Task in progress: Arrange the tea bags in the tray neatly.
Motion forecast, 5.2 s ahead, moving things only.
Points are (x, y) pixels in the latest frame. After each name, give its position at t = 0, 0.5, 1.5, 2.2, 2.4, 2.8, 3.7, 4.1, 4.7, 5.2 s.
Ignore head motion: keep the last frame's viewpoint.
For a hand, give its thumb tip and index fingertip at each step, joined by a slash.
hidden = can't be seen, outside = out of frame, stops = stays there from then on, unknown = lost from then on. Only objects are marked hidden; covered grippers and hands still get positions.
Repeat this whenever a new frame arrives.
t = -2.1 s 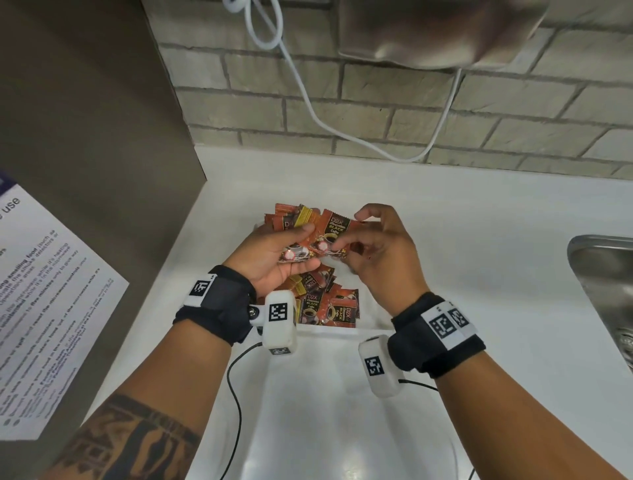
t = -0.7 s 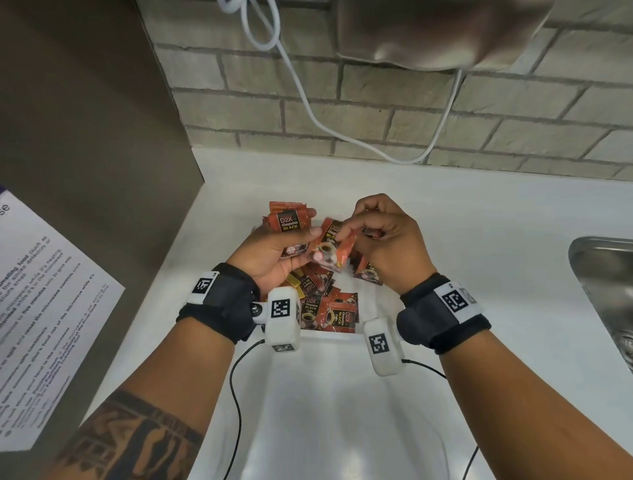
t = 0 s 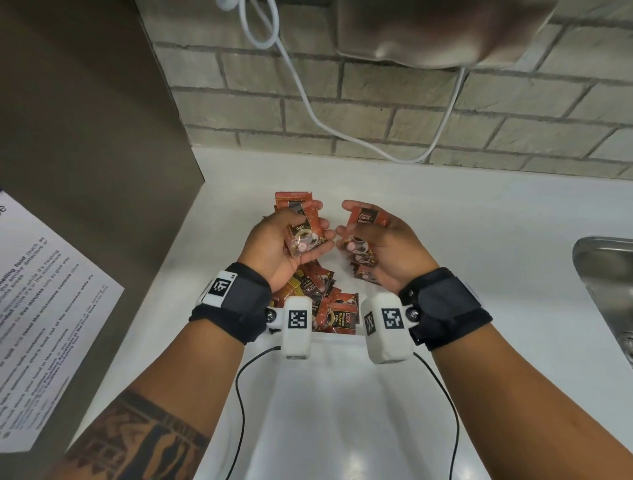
bunch of orange sachets: (300, 223) (308, 233) (312, 224) (296, 220) (295, 218) (302, 225) (304, 238) (287, 212) (290, 201) (351, 241)
left hand: (306, 221)/(319, 213) (313, 211)/(324, 219) (325, 220)/(326, 213) (319, 221)/(318, 212) (316, 219)/(316, 206) (331, 234)/(329, 218) (306, 199)/(327, 220) (321, 225)/(319, 209) (328, 222)/(318, 202) (329, 210)/(336, 194)
right hand: (347, 230)/(343, 208) (336, 238)/(333, 215) (341, 215)/(336, 207) (353, 241)/(338, 224) (359, 204)/(350, 210) (351, 207)/(346, 209) (340, 227)/(341, 219) (362, 209)/(352, 209) (331, 255)/(331, 234) (335, 253)/(331, 222)

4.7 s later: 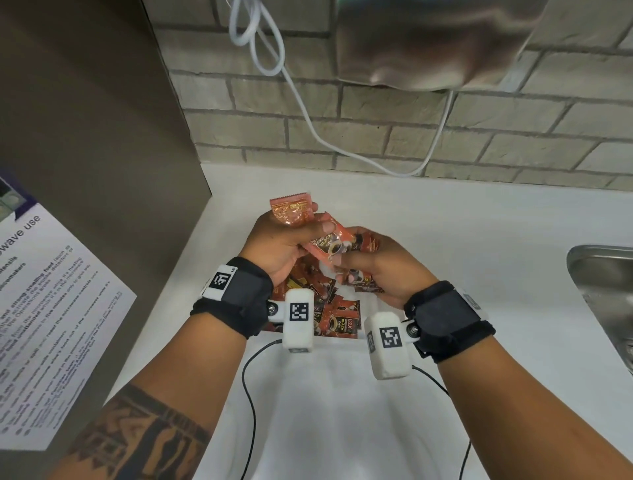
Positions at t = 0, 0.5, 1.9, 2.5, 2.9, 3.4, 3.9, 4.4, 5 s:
bunch of orange sachets: (295, 211) (351, 248) (352, 255) (352, 241) (335, 231) (345, 219) (326, 280) (360, 305) (362, 307)
left hand: (330, 230)/(321, 212) (331, 219)/(337, 204) (356, 271)/(377, 218) (358, 274)/(370, 194) (353, 224)/(363, 201) (370, 235)/(371, 217) (350, 281)/(350, 279) (380, 309)/(361, 310) (385, 308)/(367, 309)
right hand: (333, 261)/(333, 242) (337, 259)/(333, 231) (337, 246)/(333, 238) (339, 238)/(333, 236) (335, 228)/(336, 216) (362, 218)/(361, 204) (397, 259)/(392, 258) (390, 271)/(384, 278) (389, 271)/(382, 266)

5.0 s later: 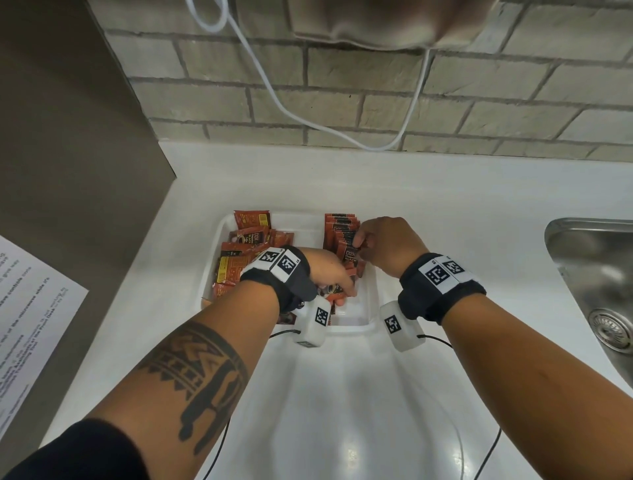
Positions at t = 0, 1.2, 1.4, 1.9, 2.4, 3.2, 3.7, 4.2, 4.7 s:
bunch of orange sachets: (334, 291) (328, 295) (332, 301) (333, 292) (332, 292) (335, 290) (333, 291) (336, 281) (340, 278)
left hand: (358, 292)/(340, 293) (348, 305)/(337, 303) (355, 304)/(339, 299) (357, 290)/(338, 291) (356, 292)/(337, 293) (355, 285)/(345, 295) (356, 289)/(347, 297) (350, 293)/(342, 292) (357, 286)/(352, 284)
right hand: (362, 253)/(355, 248) (361, 259)/(354, 264) (360, 259)/(349, 263) (365, 254)/(355, 255) (364, 256)/(356, 252) (366, 253)/(359, 252) (361, 253)/(359, 251) (358, 260)/(354, 262) (363, 263)/(357, 265)

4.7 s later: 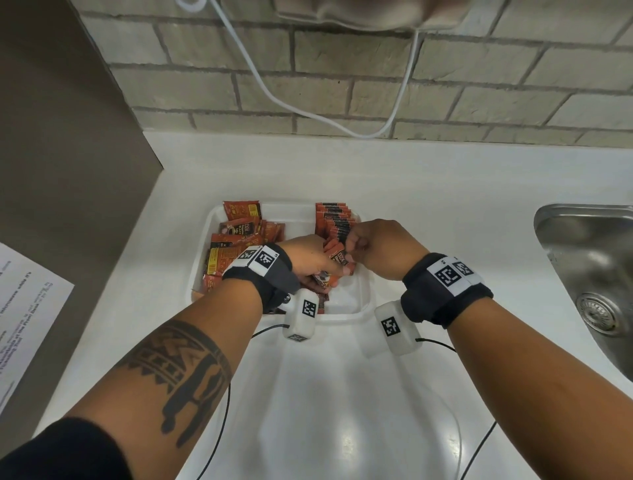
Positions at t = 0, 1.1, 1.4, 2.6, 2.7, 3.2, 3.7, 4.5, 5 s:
bunch of orange sachets: (331, 267) (319, 284) hidden hidden hidden (325, 286) (323, 221) (332, 294) (331, 289)
orange and black sachet: hidden (348, 236) (349, 250) (345, 262) (344, 261) (344, 261) (342, 257) hidden hidden
left hand: (349, 274)/(343, 273) (350, 280)/(344, 276) (352, 288)/(341, 285) (355, 280)/(345, 283) (353, 283)/(345, 283) (344, 287)/(340, 286) (338, 245)/(340, 237) (353, 292)/(334, 298) (354, 282)/(332, 289)
right hand: (354, 251)/(348, 254) (372, 218)/(362, 217) (361, 232)/(355, 232) (354, 249)/(347, 247) (353, 250)/(348, 245) (357, 250)/(354, 243) (344, 223)/(347, 221) (359, 248)/(354, 254) (358, 249)/(355, 248)

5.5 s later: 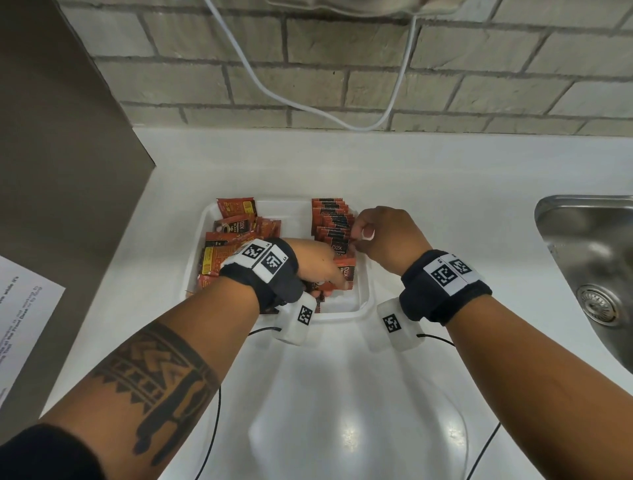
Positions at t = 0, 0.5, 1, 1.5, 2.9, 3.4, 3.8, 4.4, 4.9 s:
orange and black sachet: hidden (335, 215) (340, 244) (337, 256) (342, 253) (341, 255) hidden hidden hidden
left hand: (348, 284)/(331, 288) (332, 255)/(311, 262) (314, 298)/(310, 289) (320, 296)/(307, 291) (340, 287)/(329, 290) (342, 287)/(331, 291) (333, 281)/(328, 281) (318, 273)/(294, 286) (348, 292)/(342, 281)
right hand: (355, 243)/(355, 240) (358, 214)/(360, 216) (365, 237)/(362, 238) (356, 245)/(352, 249) (361, 242)/(354, 243) (357, 243)/(351, 246) (350, 245)/(352, 246) (360, 245)/(359, 245) (351, 248)/(345, 254)

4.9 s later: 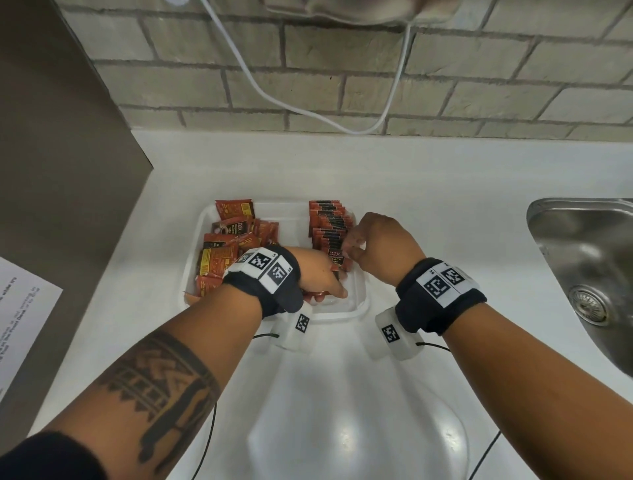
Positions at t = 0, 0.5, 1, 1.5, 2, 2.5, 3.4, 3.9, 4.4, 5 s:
orange and black sachet: hidden hidden hidden hidden (336, 233) (336, 265) stops
left hand: (346, 292)/(340, 281) (345, 289)/(324, 294) (347, 291)/(325, 297) (338, 290)/(334, 294) (339, 268)/(335, 257) (330, 298)/(349, 284) (334, 294)/(335, 289) (338, 290)/(347, 283) (319, 268)/(320, 276) (243, 264)/(251, 230)
right hand: (348, 249)/(342, 255) (350, 250)/(345, 252) (349, 252)/(345, 250) (352, 252)/(345, 252) (357, 222)/(360, 224) (346, 252)/(343, 258) (346, 254)/(342, 257) (346, 254)/(342, 253) (354, 242)/(346, 244) (284, 284)/(292, 276)

